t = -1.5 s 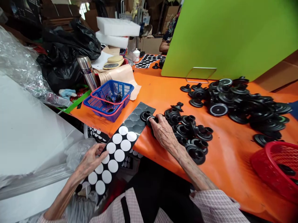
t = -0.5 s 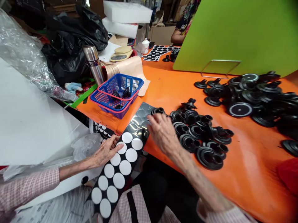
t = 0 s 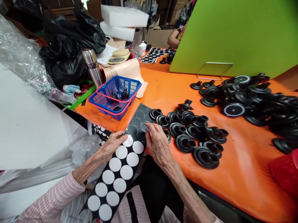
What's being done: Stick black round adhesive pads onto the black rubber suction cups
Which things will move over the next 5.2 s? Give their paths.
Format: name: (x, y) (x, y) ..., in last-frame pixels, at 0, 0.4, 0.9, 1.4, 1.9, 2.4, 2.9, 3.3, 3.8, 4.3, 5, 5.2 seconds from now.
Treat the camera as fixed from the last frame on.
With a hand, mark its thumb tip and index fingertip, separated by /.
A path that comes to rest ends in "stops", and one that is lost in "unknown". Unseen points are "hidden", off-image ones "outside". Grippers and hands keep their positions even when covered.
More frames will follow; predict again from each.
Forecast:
black sheet of white-backed round pads: (122, 162) (123, 161) (128, 153) (132, 148) (132, 148) (132, 148) (132, 148) (132, 148) (132, 148) (132, 148) (130, 159) (131, 157)
small black rubber suction cup: (166, 136) (166, 136) (166, 136) (166, 136) (165, 142) (162, 148) (162, 150) (161, 150) (156, 149) (149, 144) (124, 102) (118, 93)
black round adhesive pad: (138, 147) (141, 143) (145, 139) (168, 150) (173, 155) (164, 155) (159, 149) (158, 149) (154, 149) (149, 145) (124, 103) (118, 93)
black round adhesive pad: (128, 141) (131, 142) (131, 131) (133, 130) (133, 130) (133, 130) (133, 130) (133, 130) (133, 130) (133, 130) (135, 134) (137, 133)
black round adhesive pad: (133, 159) (134, 160) (136, 146) hidden hidden hidden hidden hidden hidden hidden (142, 152) (143, 152)
black round adhesive pad: (122, 152) (124, 152) (125, 148) (126, 143) (127, 139) (127, 139) (127, 139) (127, 139) (127, 139) (127, 139) (132, 147) (132, 145)
left hand: (131, 135)/(129, 138) (133, 136)/(136, 136) (132, 134)/(127, 135) (162, 135)/(158, 126) (164, 131)/(165, 137) (166, 154)/(164, 138) (166, 157)/(166, 140) (165, 158)/(166, 142) (163, 150)/(160, 142) (153, 141)/(152, 135) unknown
right hand: (147, 131)/(141, 125) (134, 134)/(135, 129) (147, 141)/(141, 138) (184, 154)/(180, 158) (190, 163)/(188, 159) (185, 156)/(180, 159) (178, 153)/(173, 155) (176, 153)/(172, 155) (171, 153)/(169, 157) (156, 145)/(155, 147) (145, 141)/(145, 134) (142, 142)/(145, 134)

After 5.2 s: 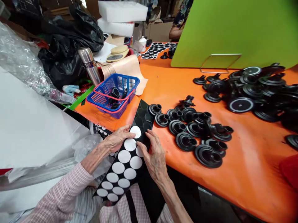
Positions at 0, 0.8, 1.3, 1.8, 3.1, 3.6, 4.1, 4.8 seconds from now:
black sheet of white-backed round pads: (128, 156) (131, 148) (131, 141) (131, 141) (131, 141) (131, 141) (131, 141) (126, 147)
small black rubber suction cup: (162, 120) (162, 120) (161, 120) (154, 132) (157, 146) (154, 145) (149, 142) (129, 112)
black round adhesive pad: (136, 132) (150, 136) (170, 141) (173, 153) (160, 147) (157, 145) (150, 143) hidden
black round adhesive pad: (141, 151) hidden hidden hidden (141, 133) (141, 133) (141, 133) (139, 134)
black round adhesive pad: (130, 144) (131, 134) (132, 128) stops
left hand: (140, 135)/(139, 130) (149, 132)/(141, 133) (164, 122)/(164, 116) (160, 127)/(159, 126) (161, 153)/(166, 140) (159, 146)/(159, 138) (153, 146)/(153, 137) (130, 129)/(124, 125)
right hand: (140, 141)/(144, 132) (155, 143)/(149, 139) (180, 144)/(177, 148) (184, 154)/(189, 144) (171, 147)/(167, 151) (166, 149)/(164, 151) (159, 146)/(161, 145) (138, 131)/(137, 126)

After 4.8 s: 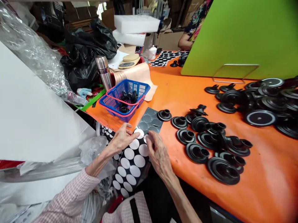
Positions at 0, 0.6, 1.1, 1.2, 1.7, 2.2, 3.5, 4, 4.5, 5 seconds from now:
black sheet of white-backed round pads: (135, 152) (134, 151) (133, 153) (132, 151) (134, 147) (134, 147) (134, 147) (134, 147) (134, 147) (133, 159)
small black rubber suction cup: (138, 116) (127, 97) (127, 97) (127, 97) (127, 97) (127, 97) (127, 97) (127, 97) hidden hidden
small black rubber suction cup: (164, 115) (164, 115) (164, 115) (164, 115) (164, 114) (163, 130) (162, 150) (156, 146) (142, 118) (130, 93)
black round adhesive pad: (148, 139) (154, 134) (160, 130) (155, 138) (176, 140) (179, 154) (166, 152) (159, 147) hidden hidden
black round adhesive pad: (139, 134) (141, 129) (142, 126) (142, 125) (142, 125) (142, 124) (142, 124) (142, 124) (142, 124) (145, 127)
black round adhesive pad: hidden hidden (146, 139) (146, 138) (146, 138) (146, 138) (146, 138) (146, 138) (146, 138) (150, 144)
left hand: (139, 134)/(133, 129) (146, 131)/(145, 132) (142, 129)/(137, 128) (148, 131)/(141, 133) (167, 115)/(166, 109) (168, 124)/(169, 127) (168, 152)/(168, 142) (163, 149)/(161, 140) (126, 100)/(125, 104) (155, 133)/(150, 133)
right hand: (148, 137)/(147, 131) (145, 128)/(145, 127) (165, 133)/(158, 136) (160, 139)/(153, 137) (185, 143)/(181, 148) (190, 158)/(188, 156) (176, 154)/(174, 158) (169, 151)/(169, 150) (151, 102)/(149, 102) (153, 138)/(154, 132)

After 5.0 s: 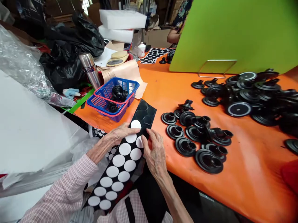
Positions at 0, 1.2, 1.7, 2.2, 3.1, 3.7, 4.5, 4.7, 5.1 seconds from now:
black sheet of white-backed round pads: (123, 159) (131, 143) (127, 149) stops
small black rubber suction cup: (175, 131) (175, 131) (175, 131) (175, 126) (161, 145) (161, 146) (141, 128) (114, 82) hidden
black round adhesive pad: (136, 126) (164, 132) (157, 140) (199, 159) (165, 147) (163, 147) (142, 128) (113, 80) hidden
black round adhesive pad: (141, 142) (147, 131) hidden hidden (149, 134) (149, 134) (146, 136) stops
left hand: (144, 131)/(140, 131) (143, 129)/(139, 125) (162, 139)/(156, 142) (183, 128)/(181, 123) (161, 149)/(166, 138) (162, 146)/(167, 141) (142, 120)/(142, 116) (112, 85)/(113, 85) (138, 124)/(136, 122)
right hand: (143, 136)/(145, 129) (169, 131)/(164, 139) (167, 152)/(165, 145) (214, 164)/(207, 166) (176, 150)/(171, 154) (173, 149)/(170, 153) (146, 123)/(147, 131) (138, 90)/(137, 92) (145, 135)/(143, 128)

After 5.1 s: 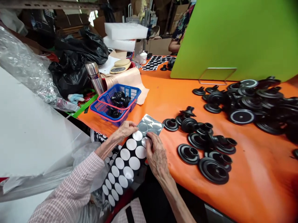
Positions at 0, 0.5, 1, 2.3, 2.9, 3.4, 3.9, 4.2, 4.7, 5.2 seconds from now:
black sheet of white-backed round pads: (131, 156) (133, 150) (134, 157) hidden hidden hidden hidden hidden hidden hidden
black rubber suction cup: (188, 154) (188, 154) (188, 154) (158, 144) (125, 173) (137, 174) (151, 174) (193, 189) (196, 167) (196, 166)
black round adhesive pad: (146, 142) (150, 143) (155, 144) (185, 188) hidden hidden (202, 151) (206, 152) (203, 155) outside
left hand: (140, 129)/(138, 128) (145, 130)/(146, 131) (157, 139)/(149, 144) (155, 137)/(155, 139) (133, 167)/(132, 158) unknown
right hand: (147, 141)/(145, 134) (144, 128)/(144, 129) (161, 150)/(154, 147) (196, 194)/(209, 175) (158, 177)/(158, 178) unknown

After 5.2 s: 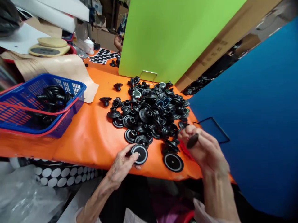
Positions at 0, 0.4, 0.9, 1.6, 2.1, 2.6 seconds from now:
black rubber suction cup: (139, 154) (131, 156) (132, 159) (130, 158) (128, 158) (119, 160)
black round adhesive pad: (192, 141) (145, 162) (134, 159) (131, 158) (128, 159) (119, 161)
left hand: (141, 152)/(141, 146) (133, 160)/(130, 147) (135, 165)/(132, 149) (133, 164)/(132, 149) (129, 159)/(127, 151) (120, 159)/(120, 152)
right hand: (196, 136)/(192, 138) (152, 161)/(149, 163) (143, 158)/(139, 162) (140, 157)/(137, 161) (135, 159)/(134, 161) (126, 157)/(128, 156)

